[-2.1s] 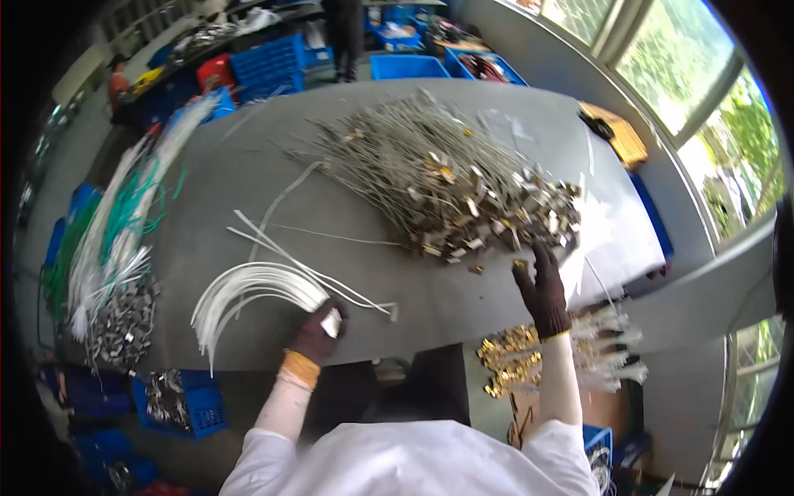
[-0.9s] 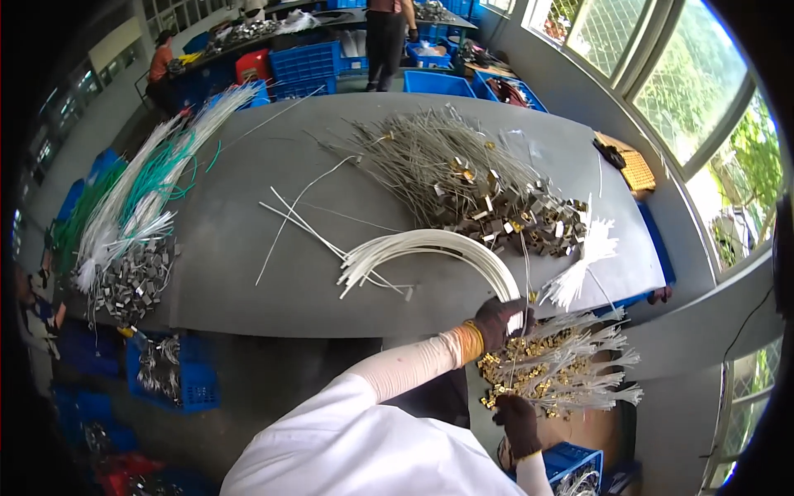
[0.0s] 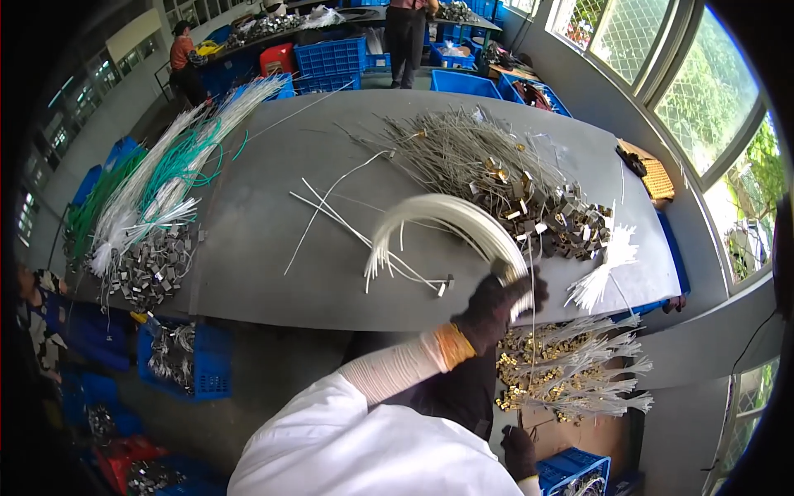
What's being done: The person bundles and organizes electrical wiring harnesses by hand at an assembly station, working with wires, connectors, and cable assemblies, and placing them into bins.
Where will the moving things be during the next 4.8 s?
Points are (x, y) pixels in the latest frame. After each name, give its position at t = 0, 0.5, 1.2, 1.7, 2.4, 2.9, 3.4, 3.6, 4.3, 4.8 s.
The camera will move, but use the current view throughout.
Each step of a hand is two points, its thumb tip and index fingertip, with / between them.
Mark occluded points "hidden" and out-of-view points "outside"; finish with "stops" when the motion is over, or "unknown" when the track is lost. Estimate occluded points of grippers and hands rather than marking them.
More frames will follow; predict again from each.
bundle of white sleeving tubes: (449, 211) (428, 257) (525, 257) (525, 117) (246, 267) (239, 261) (260, 241) (275, 240) (308, 239) (318, 241)
wire with metal connector: (533, 322) (490, 354) (567, 330) (578, 303) (362, 303) (365, 298) (379, 293) (333, 247) (356, 243) (350, 232)
left hand: (527, 280)/(532, 270) (486, 352)/(495, 339) (563, 355)/(565, 357) (582, 218)/(596, 192) (300, 247)/(307, 240) (298, 238)/(305, 232) (334, 256)/(346, 252) (355, 274)/(367, 269) (374, 273)/(383, 271) (381, 268)/(389, 265)
right hand: (505, 439)/(505, 431) (504, 445)/(502, 438) (514, 435)/(517, 426) (510, 411)/(515, 399) (459, 395)/(455, 386) (491, 414)/(486, 408) (470, 393)/(466, 386) (436, 375)/(431, 363) (430, 343)/(426, 337) (431, 344)/(425, 342)

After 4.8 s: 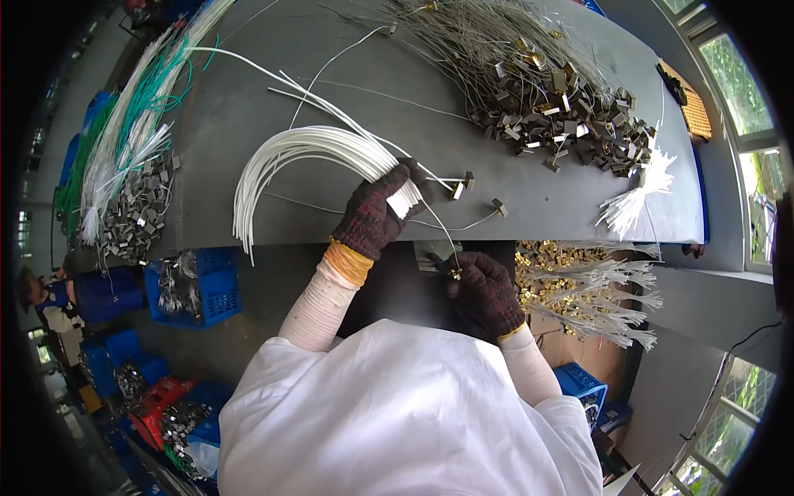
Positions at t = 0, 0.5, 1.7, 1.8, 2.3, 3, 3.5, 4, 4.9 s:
bundle of white sleeving tubes: (310, 141) (325, 150) (183, 203) (181, 195) (245, 154) (243, 125) (249, 121) (252, 119) (284, 108)
wire with metal connector: (354, 125) (370, 94) (354, 105) stops
wire with metal connector: (372, 215) (372, 215) (413, 164) (401, 154) (386, 206) (416, 198) (421, 197) (414, 191) (331, 111)
left hand: (399, 170)/(409, 165) (411, 214)/(434, 192) (246, 183)/(255, 167) (275, 173)/(281, 159) (328, 122)/(334, 116) (324, 88)/(333, 81) (331, 91)/(342, 84) (346, 104)/(356, 100) (386, 177)/(395, 158)
right hand: (463, 267)/(453, 260) (430, 226)/(444, 190) (502, 255)/(498, 243) (493, 255)/(490, 242) (489, 302)/(486, 290) (515, 335)/(513, 326) (523, 337)/(520, 327) (513, 331)/(511, 321) (427, 242)/(420, 236)

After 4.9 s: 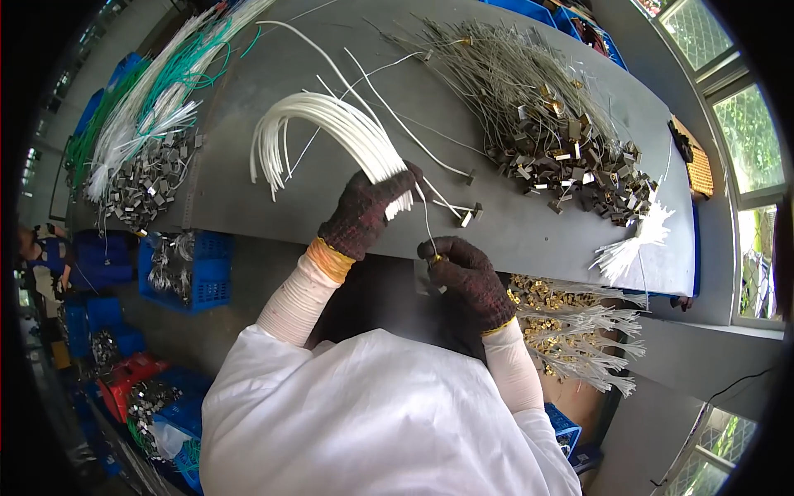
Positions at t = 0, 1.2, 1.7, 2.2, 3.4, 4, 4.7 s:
bundle of white sleeving tubes: (325, 112) (370, 101) (371, 124) (297, 62) (341, 86) (444, 114) (450, 138)
wire with metal connector: (378, 124) (421, 127) (405, 112) stops
wire with metal connector: hidden hidden hidden hidden (536, 160) (535, 177) (548, 253)
left hand: (407, 194)/(418, 179) (424, 179)/(432, 177) (426, 222)/(440, 204) (368, 89)/(376, 80) (407, 123)/(413, 120) (521, 193)/(523, 192) (546, 227)/(555, 221)
right hand: (434, 261)/(427, 255) (439, 275)/(436, 265) (445, 236)/(441, 222) (516, 193)/(530, 171) (506, 214)/(514, 212) (481, 258)/(488, 254) (509, 367)/(503, 366)

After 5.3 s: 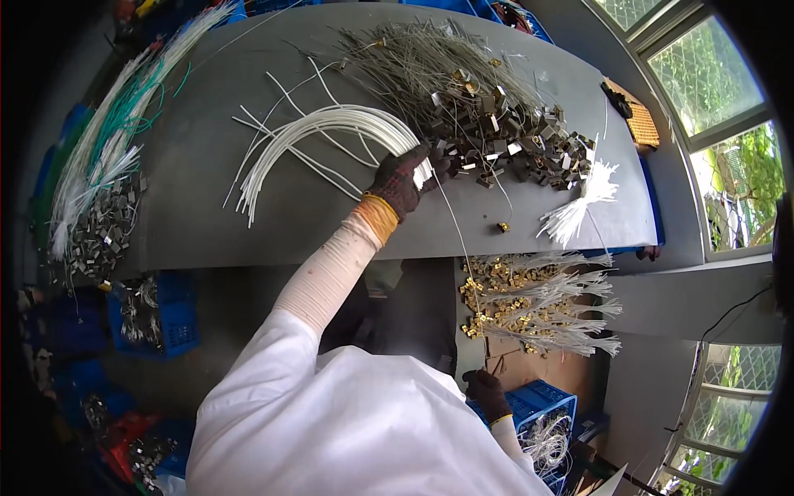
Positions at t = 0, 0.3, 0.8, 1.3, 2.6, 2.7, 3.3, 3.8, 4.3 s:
bundle of white sleeving tubes: (329, 119) (315, 120) (327, 128) (295, 136) (345, 130) (354, 137) (280, 98) (288, 102) (277, 139)
wire with metal connector: (457, 229) (449, 229) (445, 229) (349, 127) (347, 114) stops
wire with metal connector: hidden hidden hidden hidden (464, 175) (446, 203) (416, 226) (420, 230) (316, 126)
left hand: (425, 146)/(434, 147) (410, 142)/(417, 142) (417, 166)/(426, 165) (388, 217)/(404, 198) (432, 193)/(436, 192) (442, 191)/(448, 189) (361, 109)/(371, 107) (369, 122)/(377, 121) (374, 212)/(384, 191)
right hand: (468, 378)/(464, 379) (468, 376)/(464, 377) (463, 368)/(459, 372) (410, 279)/(402, 266) (482, 258)/(477, 256) (472, 286)/(471, 280) (473, 358)/(472, 357) (475, 358)/(473, 358) (397, 253)/(396, 247)

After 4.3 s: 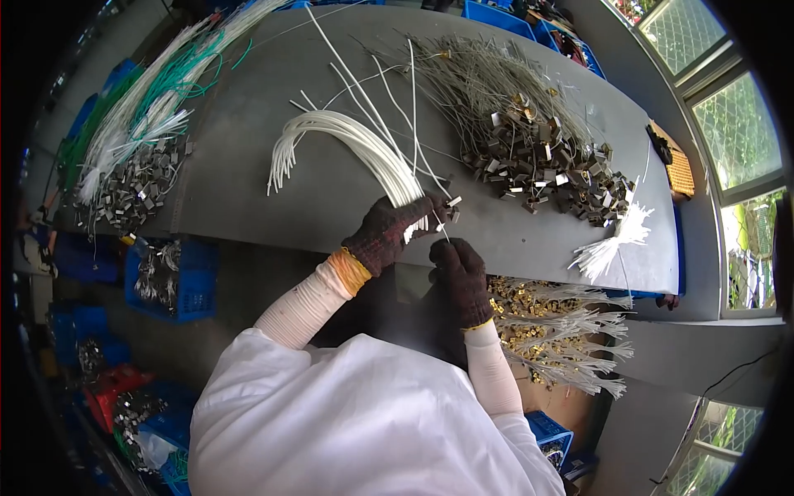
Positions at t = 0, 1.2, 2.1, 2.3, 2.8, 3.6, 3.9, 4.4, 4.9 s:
bundle of white sleeving tubes: (344, 129) (322, 122) (318, 125) (342, 111) (330, 115) (337, 95) (323, 116) (336, 155) (276, 120)
wire with metal connector: (382, 124) (383, 131) (374, 133) (406, 124) (413, 123) (400, 123) (386, 124) (403, 134) (387, 129)
left hand: (428, 218)/(439, 199) (403, 210)/(411, 193) (398, 182)/(408, 182) (413, 191)/(421, 190) (402, 193)/(414, 175) (397, 138)/(411, 136) (397, 169)/(410, 174) (407, 238)/(420, 214) (346, 152)/(352, 152)
right hand: (438, 261)/(438, 256) (428, 280)/(423, 266) (418, 267)/(419, 253) (424, 279)/(420, 252) (415, 265)/(430, 223) (415, 284)/(418, 255) (407, 288)/(411, 252) (406, 268)/(416, 223) (458, 218)/(479, 193)

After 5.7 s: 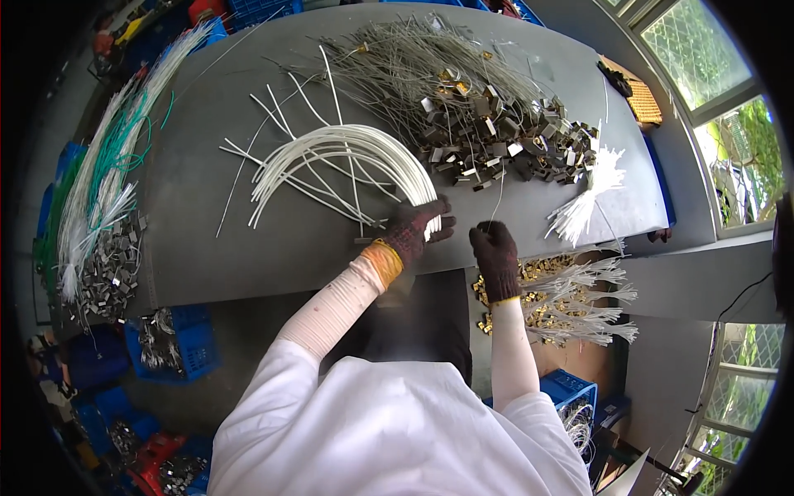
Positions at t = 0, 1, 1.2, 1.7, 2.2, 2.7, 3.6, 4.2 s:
bundle of white sleeving tubes: (347, 140) (317, 132) (309, 134) (283, 140) (303, 152) (274, 171) (244, 152) (364, 144)
wire with metal connector: (501, 180) (450, 262) (449, 261) (436, 245) (381, 154) (311, 150) (310, 139) hidden
left hand: (441, 205)/(443, 202) (415, 158)/(423, 154) (405, 158)/(416, 153) (392, 161)/(402, 156) (407, 200)/(419, 198) (381, 228)/(389, 218) (329, 193)/(331, 193) (458, 198)/(465, 196)
right hand: (473, 233)/(481, 227) (483, 388)/(479, 382) (487, 386)/(482, 382) (490, 379)/(483, 375) (452, 314)/(452, 313) (408, 271)/(414, 236) (458, 197)/(486, 187) (480, 297)/(471, 300)

